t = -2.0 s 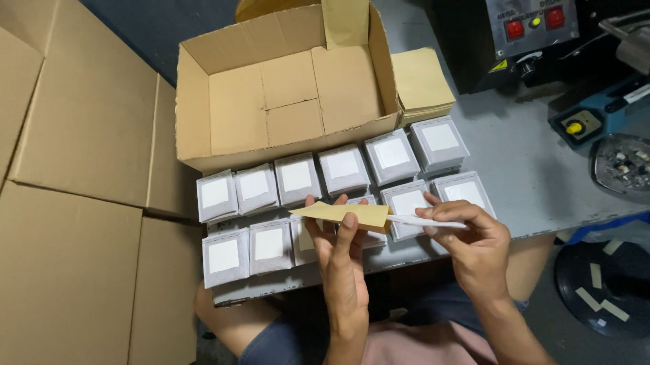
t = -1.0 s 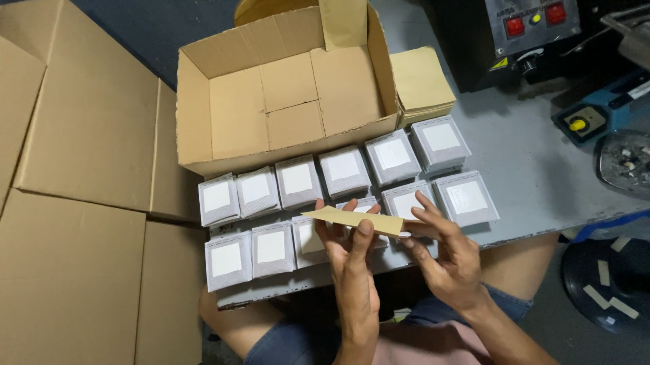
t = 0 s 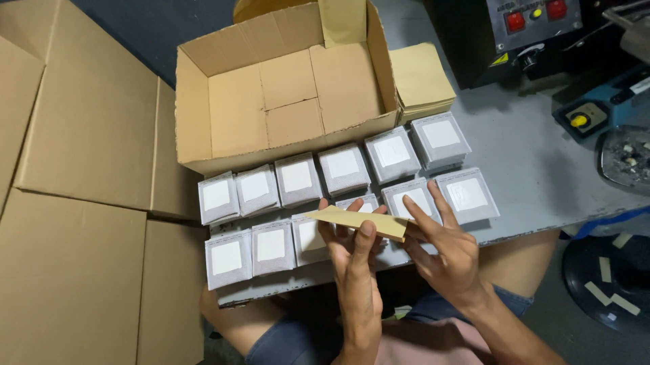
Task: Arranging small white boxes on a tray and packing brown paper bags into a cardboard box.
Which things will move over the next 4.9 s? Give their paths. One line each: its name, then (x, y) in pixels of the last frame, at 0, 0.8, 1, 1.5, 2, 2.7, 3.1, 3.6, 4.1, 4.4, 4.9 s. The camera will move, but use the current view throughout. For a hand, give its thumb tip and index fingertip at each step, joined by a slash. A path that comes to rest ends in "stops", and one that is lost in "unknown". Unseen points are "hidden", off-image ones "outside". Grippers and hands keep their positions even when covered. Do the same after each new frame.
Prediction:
brown paper bag: (359, 221) (405, 222) (390, 237) (367, 212) (370, 78) (338, 7) (337, 12) (339, 14) (338, 12) (336, 5) (335, 6)
left hand: (367, 224)/(326, 201) (347, 234)/(335, 185) (368, 219)/(370, 209) (328, 197)/(334, 192) (336, 63)/(334, 60) (310, 4)/outside (311, 5)/outside (311, 0)/outside (315, 4)/outside (312, 2)/outside (308, 2)/outside
right hand: (399, 230)/(412, 203) (431, 207)/(430, 193) (403, 219)/(401, 215) (396, 235)/(389, 228) (393, 67)/(397, 44) outside outside outside outside outside outside

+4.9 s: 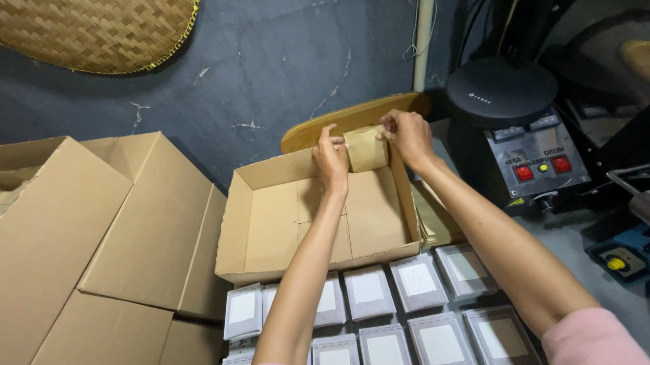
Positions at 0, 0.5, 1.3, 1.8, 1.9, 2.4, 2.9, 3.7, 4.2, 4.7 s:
brown paper bag: (435, 213) (435, 213) (435, 213) (435, 213) (441, 214) (425, 338) outside outside outside outside
left hand: (343, 148)/(336, 125) (347, 153)/(339, 129) (347, 150)/(329, 130) (351, 264)/(333, 237) (347, 286)/(331, 256) outside/(369, 318) outside outside outside outside
right hand: (383, 137)/(382, 124) (384, 143)/(386, 119) (424, 168)/(418, 150) (455, 248)/(445, 240) (455, 250)/(448, 241) (477, 331)/(472, 316) outside outside outside outside

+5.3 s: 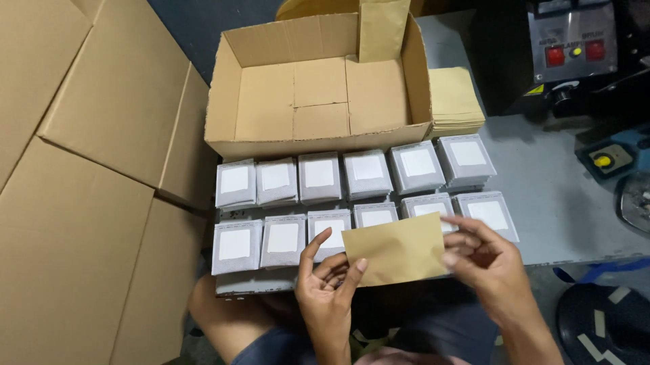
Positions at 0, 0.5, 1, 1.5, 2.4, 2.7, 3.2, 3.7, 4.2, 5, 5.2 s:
brown paper bag: (395, 251) (391, 260) (392, 261) (413, 281) (426, 297) (412, 299) (425, 287) (430, 283) (420, 294) (403, 257) (405, 255)
left hand: (364, 261)/(329, 232) (354, 265)/(336, 245) (356, 274)/(340, 256) (365, 286)/(365, 282) (389, 299)/(381, 295) (366, 296)/(373, 290) (382, 304)/(366, 268) (386, 306)/(369, 267) (365, 290)/(368, 283) (424, 300)/(359, 222) (428, 283)/(361, 218)
right hand: (442, 256)/(441, 219) (434, 270)/(447, 249) (434, 279)/(428, 261) (444, 284)/(446, 274) (448, 304)/(428, 291) (450, 306)/(425, 288) (477, 290)/(447, 272) (479, 284)/(454, 265) (469, 300)/(448, 309) (413, 328)/(415, 271) (414, 327)/(413, 274)

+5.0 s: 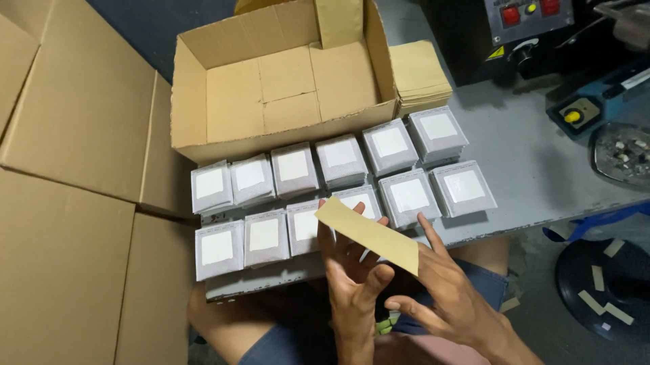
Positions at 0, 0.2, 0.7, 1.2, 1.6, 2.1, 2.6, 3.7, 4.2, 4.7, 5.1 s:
brown paper bag: (368, 234) (370, 232) (347, 210) (343, 205) (341, 202) (342, 204) (349, 206) (373, 219) (380, 230) (414, 235) (422, 252)
white sachet: (463, 187) (463, 187) (463, 187) (468, 184) (476, 186) (478, 190) (471, 183) stops
left hand: (386, 273)/(325, 206) (393, 256)/(327, 202) (363, 223)/(313, 190) (355, 216)/(309, 187) (343, 210)/(309, 187) (347, 214)/(316, 188) (353, 215)/(322, 190) (389, 230)/(355, 199) (390, 240)/(341, 209) (389, 246)/(372, 245) (385, 257)/(376, 258)
right hand: (386, 303)/(384, 246) (387, 302)/(382, 250) (470, 206)/(503, 176) (469, 205)/(495, 185) (484, 202)/(512, 191) (487, 204)/(505, 195) (484, 189)/(503, 184) (421, 249)/(418, 241) (416, 255)/(421, 246) (438, 248)/(444, 236) (440, 264)/(443, 254)

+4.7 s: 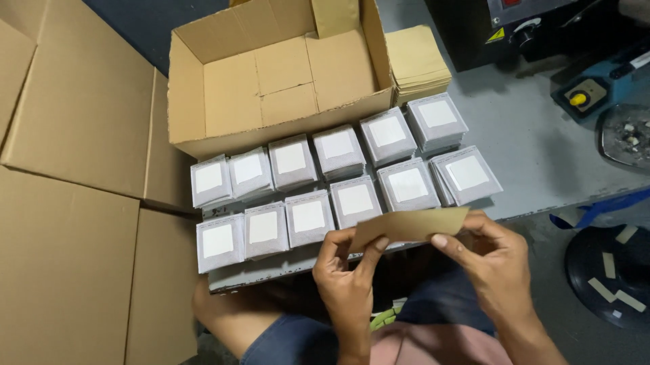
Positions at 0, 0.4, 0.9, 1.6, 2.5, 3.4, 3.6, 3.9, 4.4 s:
brown paper bag: (409, 226) (416, 244) (404, 254) (415, 246) (404, 246) (382, 213) (364, 205) (360, 204) (359, 200)
left hand: (383, 238)/(366, 237) (378, 249)/(369, 251) (364, 257)/(367, 251) (376, 255)/(376, 242) (349, 261)/(361, 238) (395, 227)/(339, 186) (376, 213)/(322, 181) (370, 212)/(317, 182) (364, 204)/(318, 179)
right hand: (434, 239)/(439, 227) (436, 255)/(439, 245) (440, 257)/(426, 242) (448, 251)/(446, 255) (435, 300)/(412, 244) (410, 275)/(416, 220) (467, 209)/(467, 195) (465, 191)/(496, 171) (481, 191)/(509, 177)

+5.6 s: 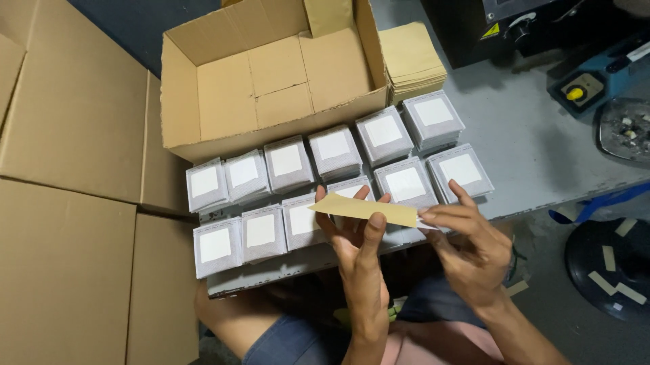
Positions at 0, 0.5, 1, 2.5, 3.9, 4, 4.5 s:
brown paper bag: (365, 210) (367, 213) (445, 215) (352, 57) outside stops
left hand: (378, 215)/(323, 189) (369, 218)/(331, 190) (356, 250)/(392, 214) (308, 54)/(309, 42) (302, 5)/outside (302, 5)/outside (299, 9)/outside
right hand: (423, 227)/(429, 218) (416, 240)/(442, 219) (478, 201)/(469, 179) (367, 47)/(372, 28) outside outside outside

